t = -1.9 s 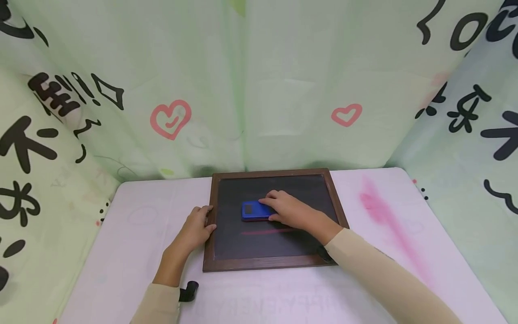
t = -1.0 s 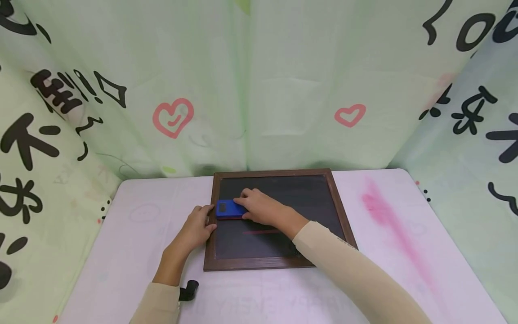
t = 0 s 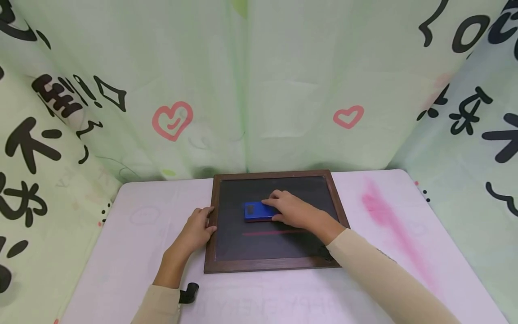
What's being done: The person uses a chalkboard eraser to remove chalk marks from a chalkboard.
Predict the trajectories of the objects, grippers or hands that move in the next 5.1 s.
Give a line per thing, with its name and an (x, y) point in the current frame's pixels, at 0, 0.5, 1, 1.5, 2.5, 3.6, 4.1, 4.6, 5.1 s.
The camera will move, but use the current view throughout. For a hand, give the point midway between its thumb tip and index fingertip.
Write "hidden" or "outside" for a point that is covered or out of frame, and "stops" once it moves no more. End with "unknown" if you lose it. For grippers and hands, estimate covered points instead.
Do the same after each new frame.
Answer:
blue chalkboard eraser: (262, 211) (296, 210) (317, 211) (315, 212) (266, 211) (234, 212) (247, 214) (270, 214) (297, 213)
right hand: (274, 209) (308, 210) (327, 210) (325, 211) (276, 210) (245, 211) (259, 213) (281, 212) (309, 211)

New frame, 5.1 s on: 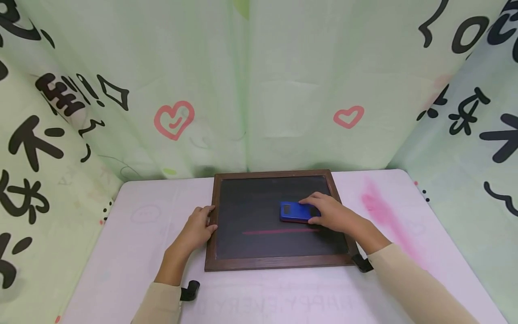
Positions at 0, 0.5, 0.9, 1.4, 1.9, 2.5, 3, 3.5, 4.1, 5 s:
blue chalkboard eraser: (298, 212) (317, 211) (318, 214) (317, 225) (313, 226) (295, 226) (273, 225) (249, 226) (235, 228) (256, 233)
right hand: (309, 211) (327, 210) (328, 214) (327, 224) (323, 225) (304, 225) (283, 223) (259, 224) (247, 227) (267, 231)

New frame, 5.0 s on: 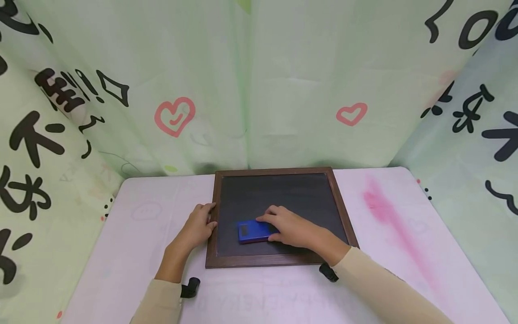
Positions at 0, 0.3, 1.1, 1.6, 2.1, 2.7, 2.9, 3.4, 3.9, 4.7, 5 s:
blue chalkboard eraser: (257, 230) (279, 229) (323, 225) (310, 223) (273, 226) (237, 230) (235, 231) (243, 233) (274, 236) (325, 230) (326, 231)
right hand: (268, 228) (290, 226) (334, 223) (319, 222) (282, 224) (248, 229) (246, 229) (255, 231) (285, 233) (336, 229) (336, 229)

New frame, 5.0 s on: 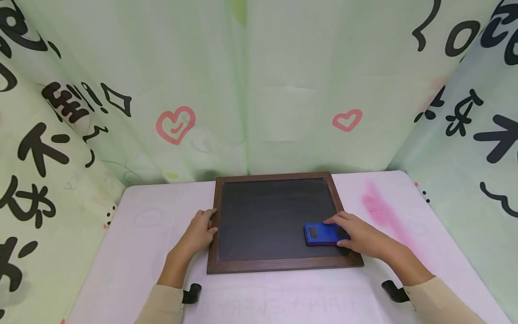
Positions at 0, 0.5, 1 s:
blue chalkboard eraser: (325, 234) (324, 221) (361, 191)
right hand: (335, 232) (334, 219) (368, 195)

